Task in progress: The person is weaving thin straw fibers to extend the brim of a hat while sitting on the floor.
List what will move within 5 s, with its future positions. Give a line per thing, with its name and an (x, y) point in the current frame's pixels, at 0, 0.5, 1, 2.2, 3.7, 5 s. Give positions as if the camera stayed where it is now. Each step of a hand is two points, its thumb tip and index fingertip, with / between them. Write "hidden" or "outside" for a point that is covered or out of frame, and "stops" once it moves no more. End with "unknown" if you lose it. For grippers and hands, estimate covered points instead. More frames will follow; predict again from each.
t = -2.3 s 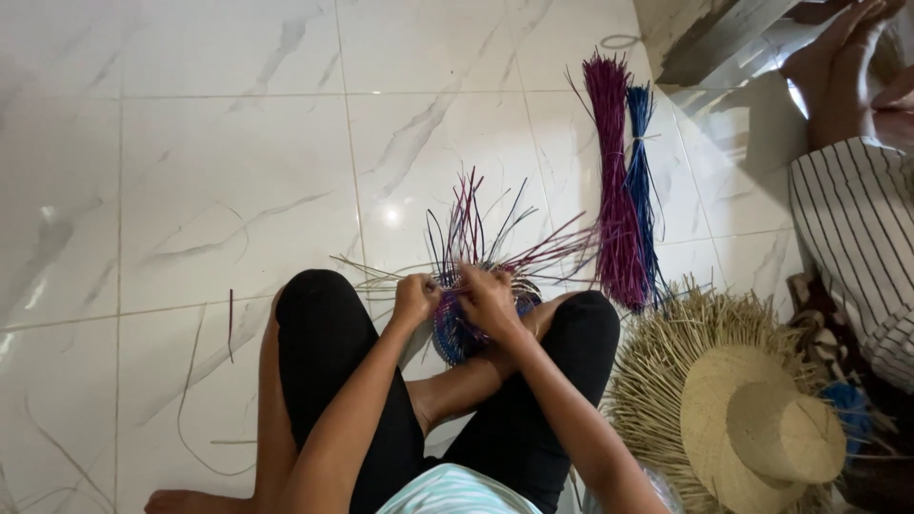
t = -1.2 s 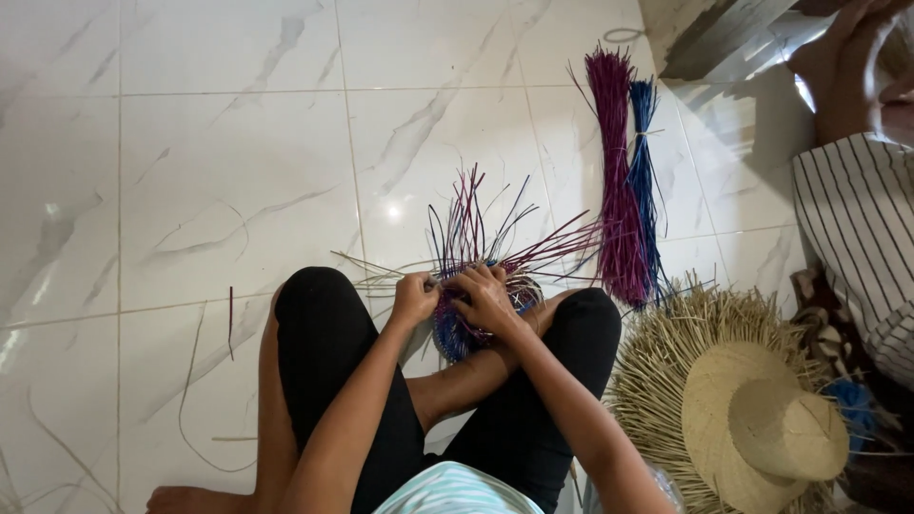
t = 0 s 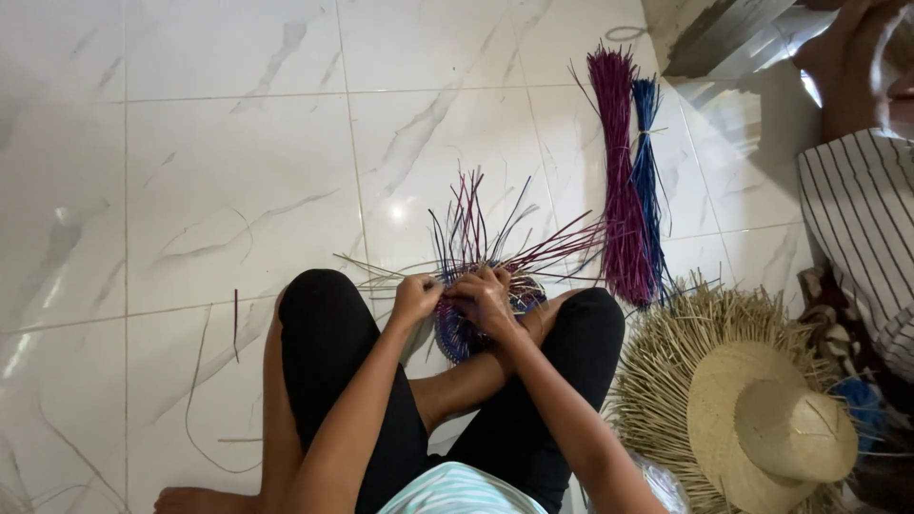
left hand: (440, 289)/(440, 289) (442, 293)/(441, 290) (439, 290)/(439, 288) (452, 294)/(449, 289) stops
right hand: (448, 304)/(454, 299) (447, 285)/(454, 280) (456, 303)/(453, 297) (458, 277)/(461, 274) (469, 290)/(466, 287) (574, 238)/(575, 220)

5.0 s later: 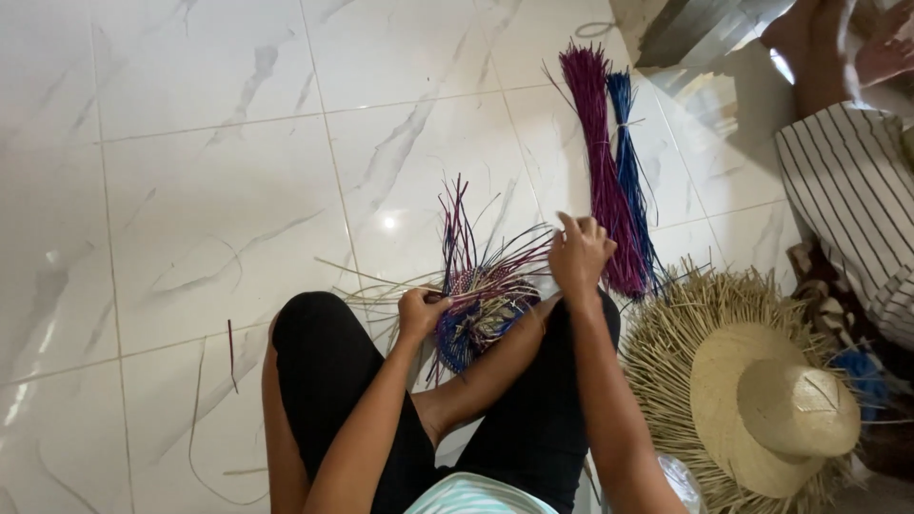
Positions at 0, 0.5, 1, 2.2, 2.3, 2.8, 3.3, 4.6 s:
left hand: (451, 305)/(442, 301) (455, 309)/(445, 300) (431, 309)/(434, 311) (434, 305)/(435, 301) (435, 304)/(434, 301) (433, 304)/(433, 301) (439, 291)/(430, 288) (439, 299)/(437, 299)
right hand: (558, 236)/(558, 218) (461, 303)/(460, 299) (396, 325)/(399, 333) (443, 313)/(449, 304) (444, 317)/(448, 301) (441, 291)/(449, 289) (437, 310)/(440, 304) (441, 285)/(453, 290)

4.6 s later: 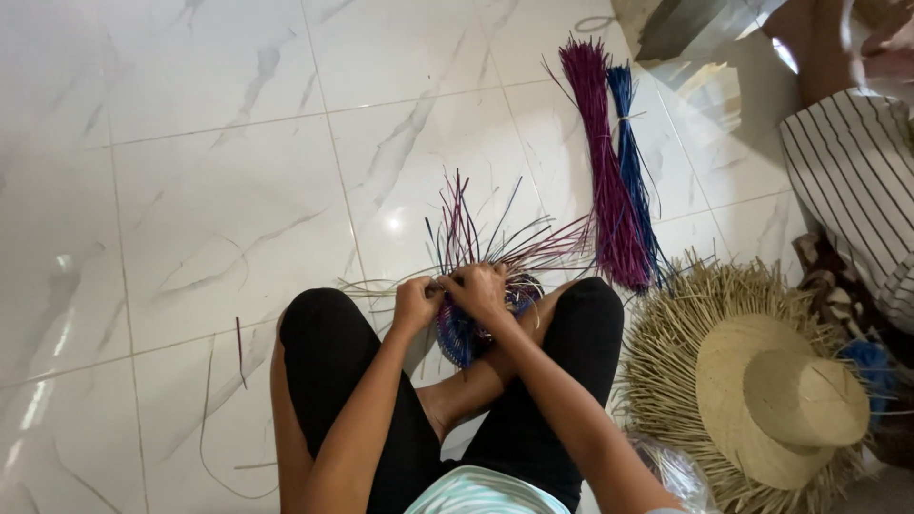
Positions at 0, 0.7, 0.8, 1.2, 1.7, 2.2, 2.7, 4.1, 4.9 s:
right hand: (442, 279)/(454, 285) (447, 293)/(454, 293) (460, 288)/(467, 284) (468, 306)/(455, 285) (447, 299)/(458, 290) (449, 292)/(457, 283) (439, 290)/(446, 281) (445, 293)/(454, 288) (445, 298)/(449, 296)

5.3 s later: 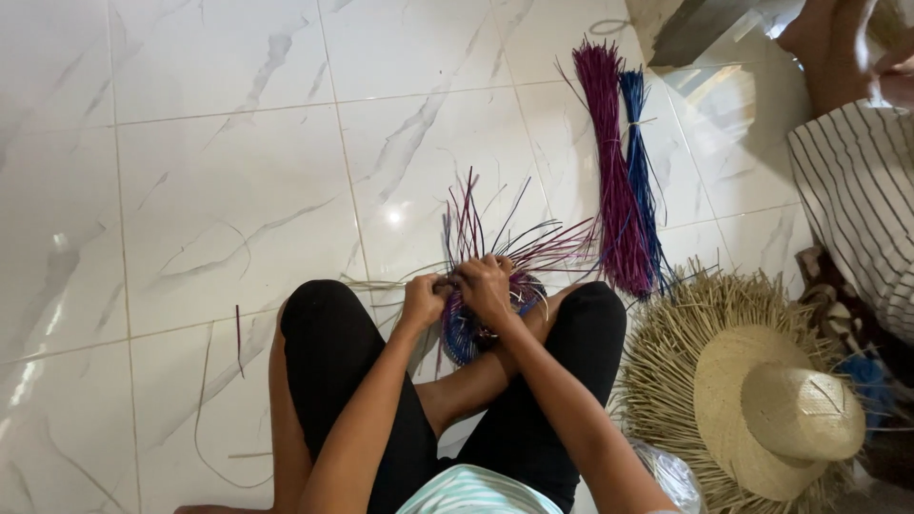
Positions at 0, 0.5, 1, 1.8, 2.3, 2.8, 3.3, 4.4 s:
purple and blue partly woven straw hat: (487, 307) (485, 309) (487, 308) (481, 318) (477, 327) (493, 319) (501, 316) (469, 326)
left hand: (450, 290)/(449, 285) (446, 290)/(444, 287) (452, 294)/(450, 290) (443, 300)/(438, 302) (447, 313)/(440, 303) (430, 288)/(432, 287) (429, 301)/(437, 292) (413, 302)/(416, 298)
right hand: (455, 278)/(460, 277) (454, 289)/(464, 288) (457, 277)/(464, 276) (453, 337)/(463, 331) (452, 308)/(459, 302) (403, 317)/(409, 319) (417, 321)/(415, 328) (430, 317)/(437, 299)

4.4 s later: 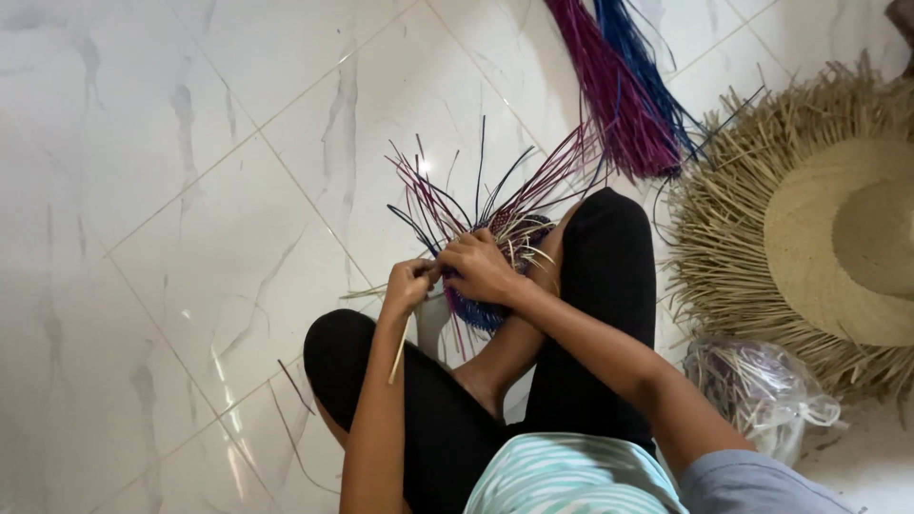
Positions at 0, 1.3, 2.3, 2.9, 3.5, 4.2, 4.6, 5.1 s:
right hand: (449, 285)/(445, 268) (436, 253)/(448, 248) (454, 257)/(462, 255) (455, 240)/(454, 234) (445, 265)/(455, 261) (463, 273)/(449, 261) (451, 269)/(451, 255) (442, 264)/(456, 251)

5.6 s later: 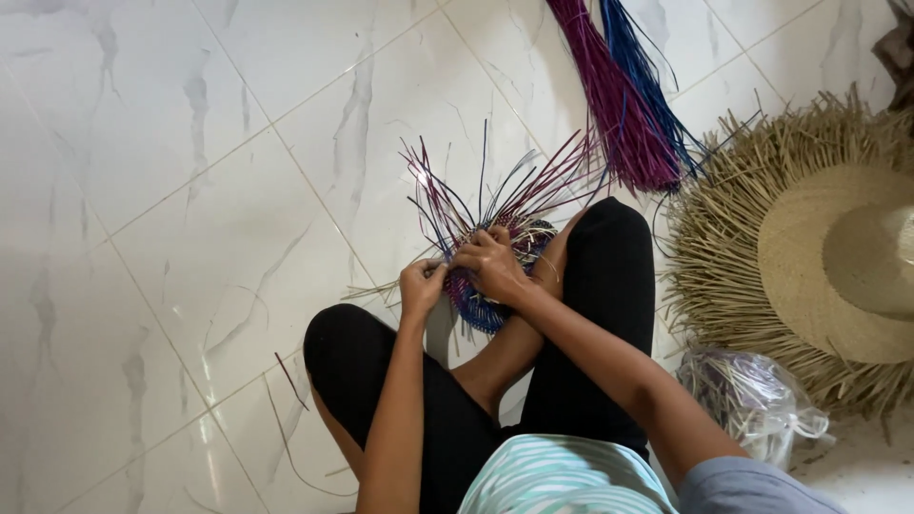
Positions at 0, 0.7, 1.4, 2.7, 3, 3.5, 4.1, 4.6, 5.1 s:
left hand: (444, 269)/(446, 266) (445, 266)/(444, 264) (449, 266)/(449, 262) (456, 264)/(452, 265) (461, 260)/(453, 261) (461, 265)/(453, 266) (445, 271)/(443, 267) stops
right hand: (457, 269)/(459, 267) (455, 269)/(460, 268) (454, 261)/(466, 252) (464, 267)/(478, 262) (474, 280)/(473, 275) (468, 262)/(466, 260) (439, 257)/(438, 252) (441, 250)/(448, 245) (458, 275)/(461, 263)

